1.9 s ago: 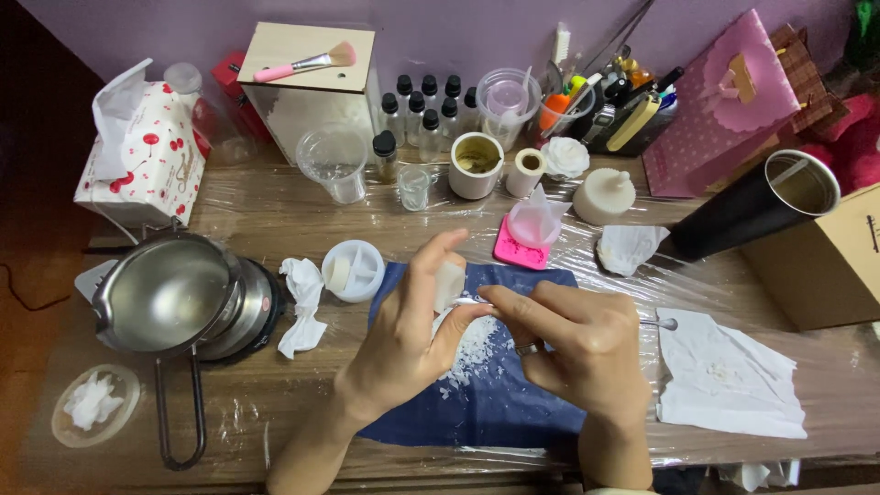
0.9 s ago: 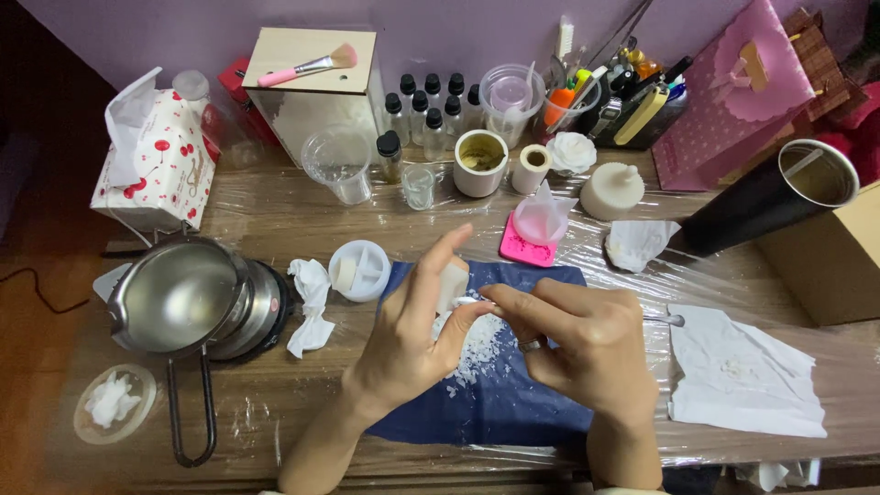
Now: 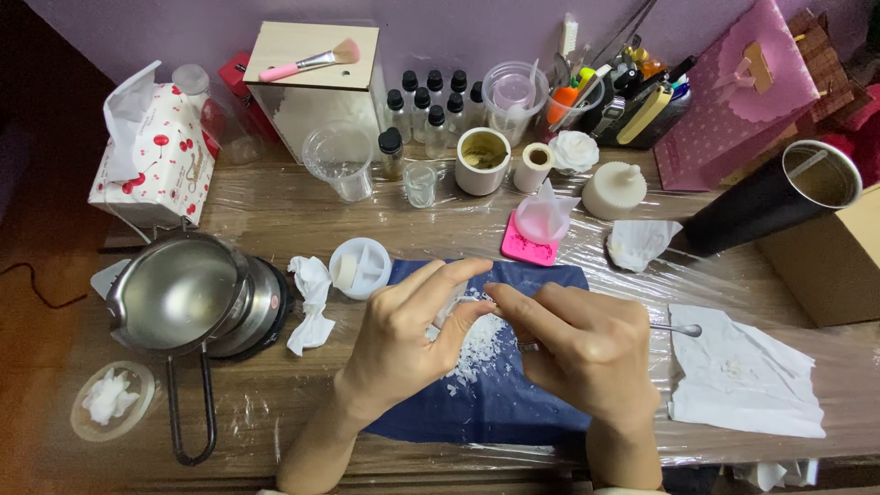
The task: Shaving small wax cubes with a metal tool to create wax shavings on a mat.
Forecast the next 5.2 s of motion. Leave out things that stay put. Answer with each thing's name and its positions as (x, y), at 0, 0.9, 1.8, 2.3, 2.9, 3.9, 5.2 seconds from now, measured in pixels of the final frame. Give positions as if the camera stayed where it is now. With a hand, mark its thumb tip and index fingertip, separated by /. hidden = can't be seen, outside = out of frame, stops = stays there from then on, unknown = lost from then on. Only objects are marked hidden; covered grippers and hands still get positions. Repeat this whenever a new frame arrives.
white wax piece: (448, 305) (442, 316) (462, 300) (457, 299) (445, 315) (426, 320) (426, 320)
thin metal carving tool: (580, 316) (582, 321) (581, 332) (575, 333) (567, 331) (555, 326) (573, 335)
left hand: (489, 302)/(487, 267) (496, 310)/(487, 292) (499, 320)/(487, 254) (494, 309)/(485, 257) (487, 310)/(482, 275) (476, 310)/(457, 292) (486, 339)/(472, 306)
right hand: (523, 298)/(493, 287) (528, 306)/(498, 294) (541, 313)/(500, 302) (531, 311)/(498, 299) (547, 321)/(492, 298) (517, 310)/(479, 291) (553, 327)/(508, 294)

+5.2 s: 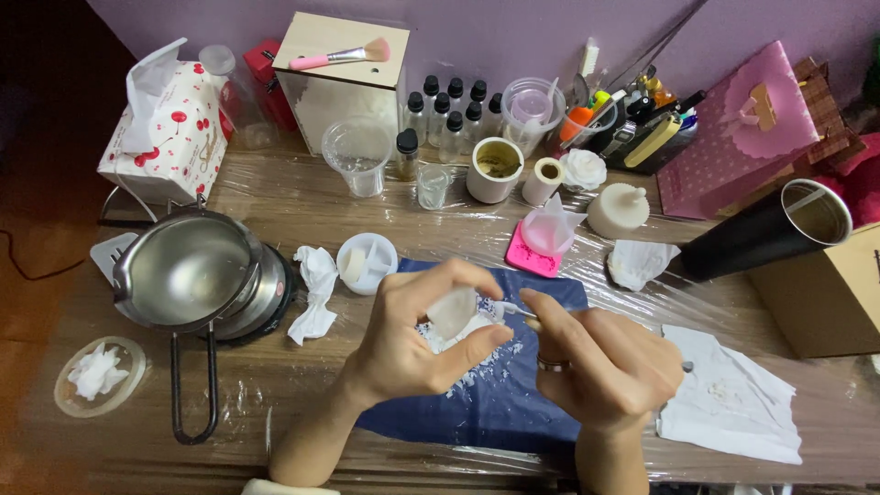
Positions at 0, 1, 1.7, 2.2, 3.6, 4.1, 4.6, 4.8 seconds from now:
white wax piece: (451, 311) (474, 280) (487, 298) (486, 294) (486, 311) (475, 307) (468, 311) (465, 312)
thin metal carving tool: (591, 336) (595, 339) (597, 344) (591, 352) (580, 348) (570, 344) stops
left hand: (510, 333)/(497, 301) (495, 309)/(483, 220) (531, 361)/(530, 278) (526, 349)/(513, 270) (523, 340)/(507, 294) (514, 330)/(494, 294) (517, 325)/(488, 295) (517, 321)/(488, 299)
right hand: (573, 327)/(530, 293) (549, 318)/(533, 299) (543, 331)/(525, 317) (550, 341)/(517, 315) (546, 331)/(512, 312) (547, 332)/(507, 303) stops

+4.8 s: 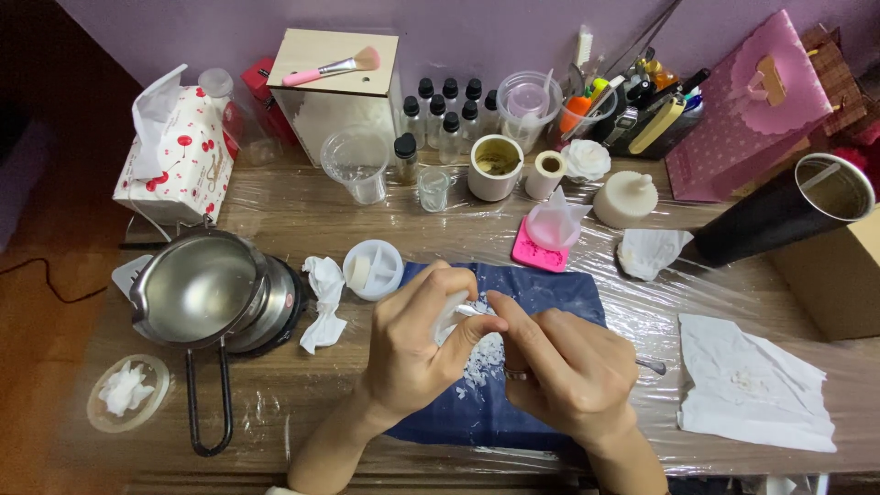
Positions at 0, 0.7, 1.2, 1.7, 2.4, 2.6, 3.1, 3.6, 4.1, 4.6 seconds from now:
white wax piece: (451, 312) (441, 308) (437, 282) (463, 289) (452, 283) (442, 274) (475, 285) (492, 315) (481, 324) (477, 323)
thin metal carving tool: (561, 337) (552, 333) (573, 321) (576, 320) (588, 318) (606, 335) (611, 313) (627, 306) (609, 314) (600, 317)
left hand: (503, 318)/(474, 297) (499, 312)/(465, 286) (484, 298)/(445, 263) (494, 306)/(482, 268) (487, 295)/(473, 252) (470, 294)/(432, 253) (503, 321)/(499, 236) (519, 355)/(528, 282) (496, 369)/(509, 293) (491, 365)/(500, 289)
right hand: (538, 322)/(496, 295) (532, 317)/(492, 289) (574, 322)/(512, 284) (553, 318)/(491, 279) (572, 333)/(531, 273) (595, 354)/(533, 269) (588, 347)/(544, 300) (542, 296)/(549, 298) (528, 305)/(527, 303) (522, 315)/(519, 309)

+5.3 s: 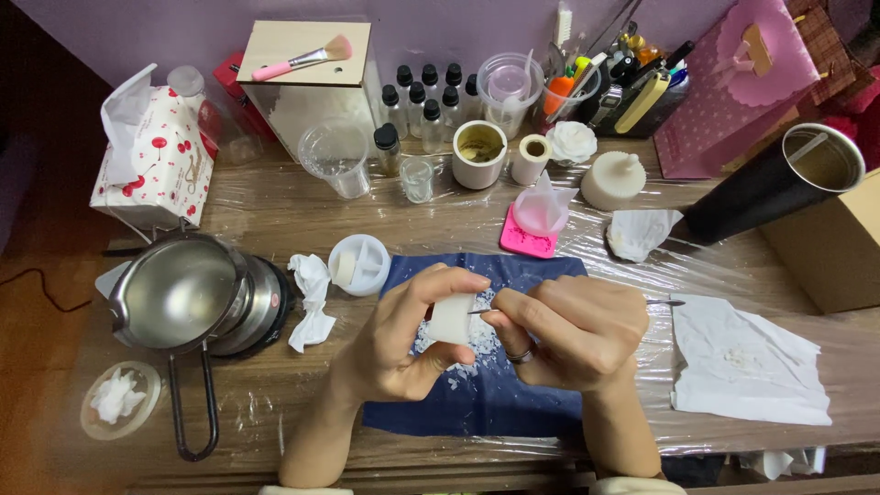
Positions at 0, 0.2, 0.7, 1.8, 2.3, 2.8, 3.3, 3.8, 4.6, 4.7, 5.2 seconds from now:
white wax piece: (451, 318) (445, 321) (438, 330) (417, 348) (423, 319) (464, 321) (445, 331) (424, 344) (469, 313) (472, 316) (461, 325)
thin metal carving tool: (575, 307) (571, 311) (565, 317) (553, 327) (616, 325) (605, 308) (569, 314) (554, 324) (607, 305) (605, 303) (582, 311)
left hand: (466, 359)/(474, 284) (479, 360)/(484, 282) (464, 352)/(460, 295) (451, 362)/(431, 323) (454, 351)/(439, 287) (491, 354)/(487, 286) (477, 355)/(474, 295) (454, 358)/(436, 315) (485, 356)/(495, 279) (487, 357)/(496, 281) (485, 351)/(484, 287)
right hand: (496, 309)/(496, 302) (494, 312)/(492, 319) (483, 323)/(485, 311) (471, 339)/(475, 331) (485, 347)/(538, 338) (515, 303)/(511, 292) (493, 317)/(493, 328) (476, 341)/(479, 333) (520, 303)/(522, 310) (521, 300)/(523, 307) (507, 313)/(504, 320)

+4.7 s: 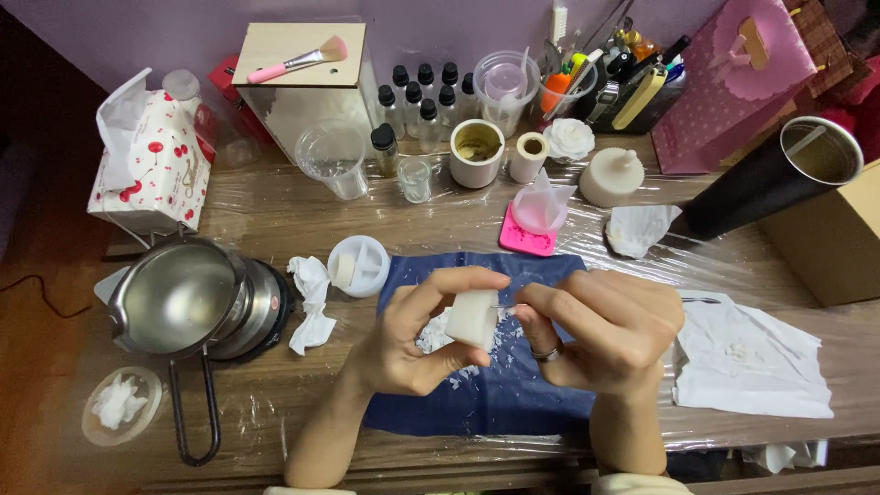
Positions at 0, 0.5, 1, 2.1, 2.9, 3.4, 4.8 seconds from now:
white wax piece: (472, 318) (461, 326) (449, 337) (471, 314) (457, 332) (450, 349) (461, 319)
thin metal carving tool: (605, 302) (582, 311) (577, 318) (621, 306) (597, 321) (589, 327) (580, 315)
left hand: (487, 358)/(495, 282) (486, 352)/(484, 288) (476, 339)/(476, 300) (492, 349)/(493, 275) (481, 356)/(477, 296) (476, 355)/(469, 312) (484, 345)/(487, 285)
right hand: (521, 301)/(523, 308) (507, 314)/(504, 321) (496, 324)/(499, 333) (526, 299)/(525, 297) (503, 326)/(512, 319) (492, 336)/(509, 336) (506, 318)/(506, 325)

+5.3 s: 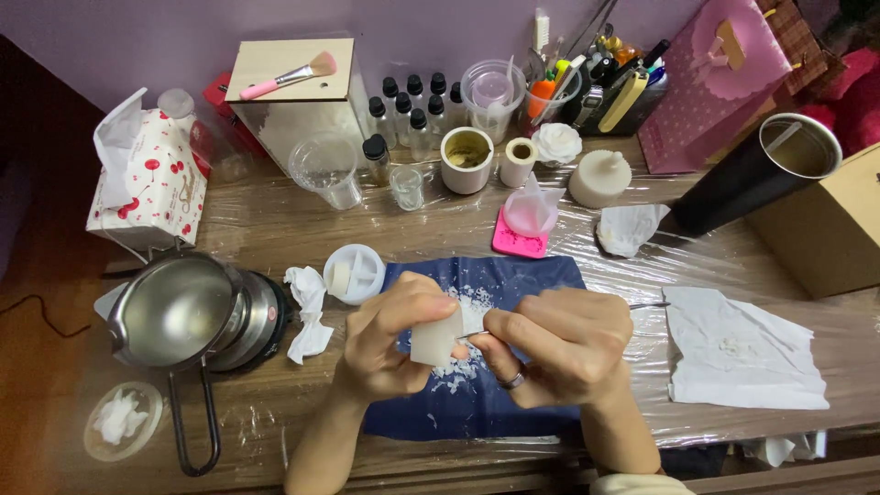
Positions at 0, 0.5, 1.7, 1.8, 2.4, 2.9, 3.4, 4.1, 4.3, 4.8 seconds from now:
white wax piece: (436, 338) (419, 315) (442, 302) (440, 300) (444, 313) (438, 316) (424, 294) (430, 296) (433, 304) (454, 312)
thin metal carving tool: (553, 320) (601, 330) (556, 316) (553, 325) (525, 332) (524, 338) (585, 309) (587, 287) (580, 291) (583, 301)
left hand: (449, 342)/(447, 307) (447, 336)/(409, 292) (467, 340)/(473, 270) (471, 345)/(465, 273) (487, 350)/(461, 291) (478, 351)/(443, 299) (451, 300)/(442, 238) (472, 318)/(451, 259) (463, 331)/(445, 273) (481, 364)/(486, 263)
right hand: (478, 332)/(485, 325) (490, 355)/(526, 346) (509, 314)/(493, 312) (519, 318)/(485, 318) (511, 338)/(472, 338) (515, 347)/(464, 345) (532, 309)/(516, 282) (567, 280)/(518, 278) (553, 277)/(513, 276) (505, 296)/(500, 287)

